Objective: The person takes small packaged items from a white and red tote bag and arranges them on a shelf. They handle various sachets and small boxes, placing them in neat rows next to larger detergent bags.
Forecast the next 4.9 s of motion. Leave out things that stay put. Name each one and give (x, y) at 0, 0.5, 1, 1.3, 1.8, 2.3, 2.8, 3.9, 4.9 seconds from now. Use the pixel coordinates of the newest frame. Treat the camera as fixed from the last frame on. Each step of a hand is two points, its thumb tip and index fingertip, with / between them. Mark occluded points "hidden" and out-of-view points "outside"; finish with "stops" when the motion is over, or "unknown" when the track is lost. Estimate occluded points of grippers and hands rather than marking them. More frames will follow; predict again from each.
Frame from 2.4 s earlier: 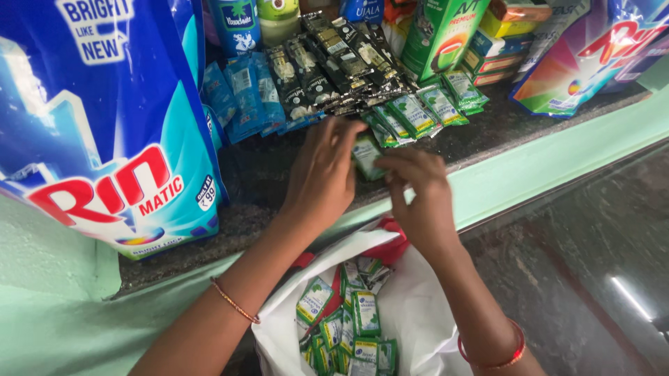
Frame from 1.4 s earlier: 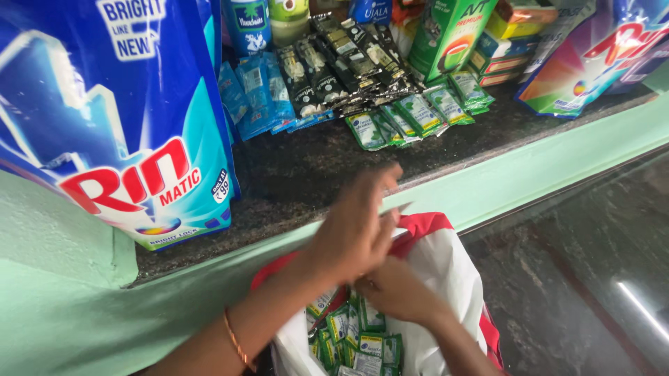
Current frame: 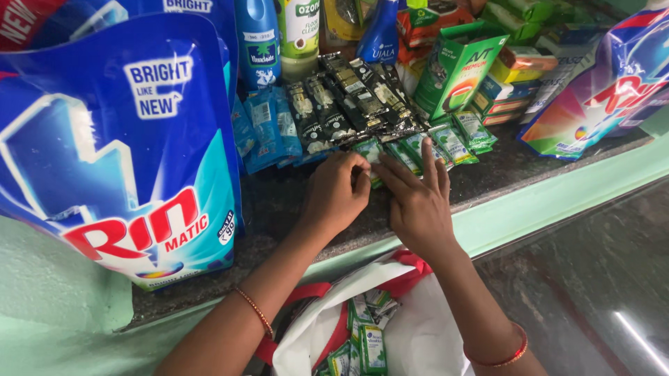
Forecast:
green shampoo sachet: hidden hidden hidden hidden (392, 303) (431, 253) (399, 156) (393, 161) (393, 161)
left hand: (364, 173)/(364, 168) (381, 195)/(382, 163) (423, 324)/(407, 316) (372, 302)/(393, 267) (387, 311)/(388, 296) (412, 247)/(406, 216) (377, 186)/(372, 146) (421, 288)/(425, 269) (388, 303)/(390, 295)
right hand: (397, 197)/(376, 166) (415, 253)/(411, 229) (390, 310)/(402, 310) (354, 315)/(356, 300) (393, 312)/(385, 295) (441, 270)/(433, 248) (411, 175)/(394, 147) (372, 330)/(370, 309) (370, 343)/(369, 324)

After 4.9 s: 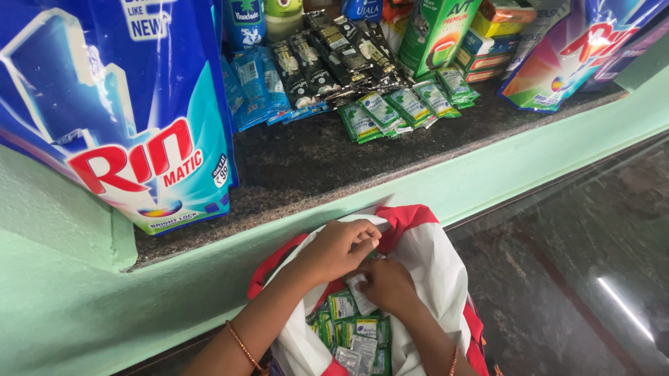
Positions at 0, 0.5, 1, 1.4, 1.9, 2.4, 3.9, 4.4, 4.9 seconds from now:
silver-backed sachet: (362, 292) (383, 256) (413, 163) (429, 99) (423, 96) stops
green shampoo sachet: hidden hidden hidden hidden hidden hidden (407, 243) (478, 100) (446, 79)
left hand: (375, 246)/(377, 240) (384, 243)/(381, 246) (390, 156)/(386, 144) (394, 134)/(396, 112) (391, 137)/(389, 113) (380, 269)/(376, 269) (406, 237)/(404, 231) (444, 130)/(456, 95) (434, 134)/(433, 98)
right hand: (359, 290)/(359, 273) (391, 248)/(394, 232) (420, 181)/(426, 167) (448, 98)/(452, 95) (419, 158)/(418, 170) (349, 267)/(355, 264) (414, 251)/(404, 245) (482, 114)/(483, 112) (460, 82)/(466, 88)

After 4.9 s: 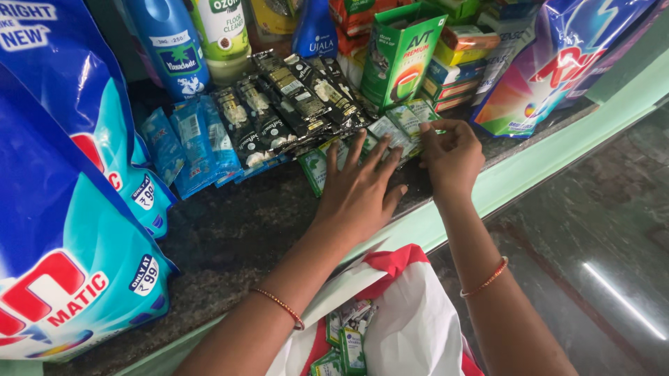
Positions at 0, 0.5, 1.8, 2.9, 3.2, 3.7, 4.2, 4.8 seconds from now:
white and red tote bag: (371, 324) (371, 324) outside outside outside outside outside outside
white Clinic Plus sachet: hidden hidden hidden hidden hidden hidden outside (356, 366)
left hand: (403, 189)/(396, 149) (414, 205)/(414, 174) (455, 353)/(490, 323) outside outside outside outside (326, 375)/(329, 358)
right hand: (424, 125)/(432, 129) (431, 184)/(419, 191) outside/(310, 348) outside outside/(318, 366) outside outside outside/(362, 340)

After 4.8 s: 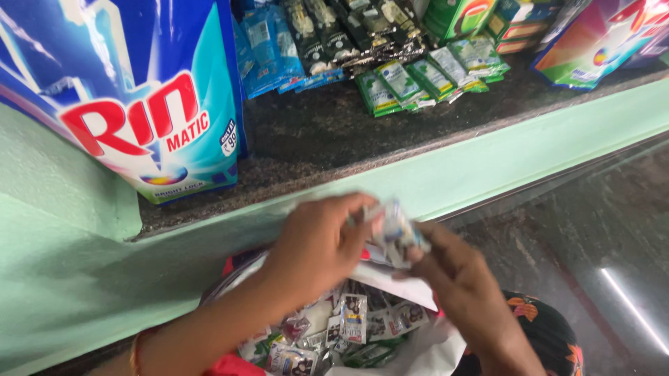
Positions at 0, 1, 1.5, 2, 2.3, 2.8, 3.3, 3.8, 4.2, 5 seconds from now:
white and red tote bag: (340, 324) (340, 324) (340, 324) (341, 322) (353, 318) (325, 311) (326, 310) (326, 308) (327, 305) (333, 311)
white Clinic Plus sachet: (395, 233) (357, 98) (349, 97) stops
left hand: (373, 229)/(375, 220) (353, 107)/(347, 81) (297, 303)/(287, 237) (248, 278)/(257, 237) (318, 308)/(359, 260) (241, 246)/(251, 220) (243, 253)/(254, 228) (250, 249)/(257, 227) (244, 250)/(251, 225) (310, 264)/(317, 229)
right hand: (408, 251)/(399, 225) (363, 129)/(364, 112) (353, 331)/(344, 288) (320, 323)/(307, 270) (331, 328)/(332, 283) (332, 326)/(325, 282) (274, 295)/(256, 283) (332, 307)/(316, 292) (266, 284)/(266, 270) (263, 261)/(270, 247)

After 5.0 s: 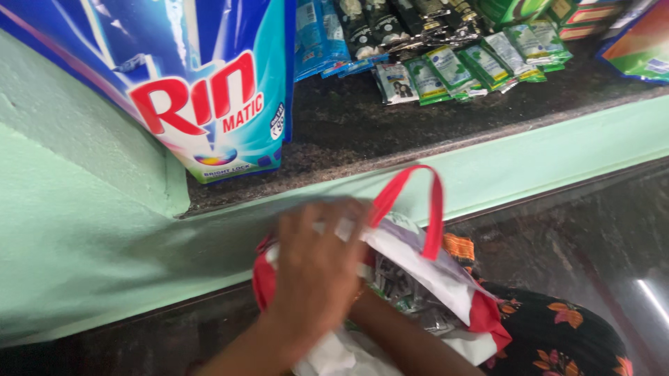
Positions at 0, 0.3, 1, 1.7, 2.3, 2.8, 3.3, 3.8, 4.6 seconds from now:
white and red tote bag: (376, 298) (382, 289) (377, 283) (326, 297) (326, 295) (326, 280) stops
white Clinic Plus sachet: hidden hidden hidden hidden hidden hidden (386, 242) (405, 85) (407, 70)
left hand: (352, 249)/(362, 214) (406, 258)/(421, 242) (376, 228)/(409, 193) (344, 274)/(359, 247) (397, 243)/(411, 211) (403, 226)/(400, 224) (397, 219)/(403, 212) (399, 88)/(403, 85) (399, 92)/(389, 64)
right hand: (297, 244)/(304, 230) (306, 277)/(299, 262) outside/(364, 335) outside (358, 327)/(351, 303) (343, 260)/(341, 237) (417, 229)/(407, 215) (423, 94)/(443, 70) (417, 93)/(424, 75)

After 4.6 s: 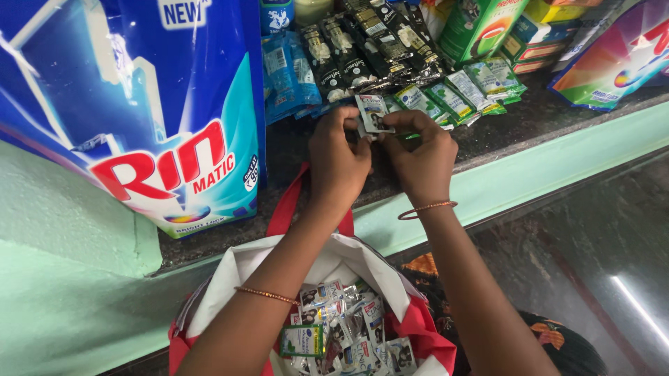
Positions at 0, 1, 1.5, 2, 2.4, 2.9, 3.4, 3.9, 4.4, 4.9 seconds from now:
white and red tote bag: (314, 313) (314, 313) (314, 313) (314, 313) (314, 313) (314, 313) (314, 313) (322, 368) (339, 350) (339, 350)
silver-backed sachet: hidden hidden (365, 267) (402, 123) (391, 109) stops
white Clinic Plus sachet: hidden hidden hidden hidden hidden hidden hidden hidden (364, 270) (404, 164)
left hand: (368, 137)/(357, 112) (359, 281)/(357, 273) (371, 261)/(373, 250) (382, 158)/(382, 118) (385, 170)/(382, 127) (391, 178)/(398, 143) (381, 312)/(385, 303) (349, 279)/(350, 266) (363, 272)/(361, 259) (380, 165)/(378, 135)
right hand: (386, 136)/(391, 120) (340, 306)/(342, 292) (383, 279)/(378, 274) (414, 140)/(421, 127) (404, 126)/(404, 112) (412, 160)/(411, 145) (386, 302)/(367, 275) (343, 334)/(342, 311) (376, 280)/(385, 280) (420, 183)/(428, 181)

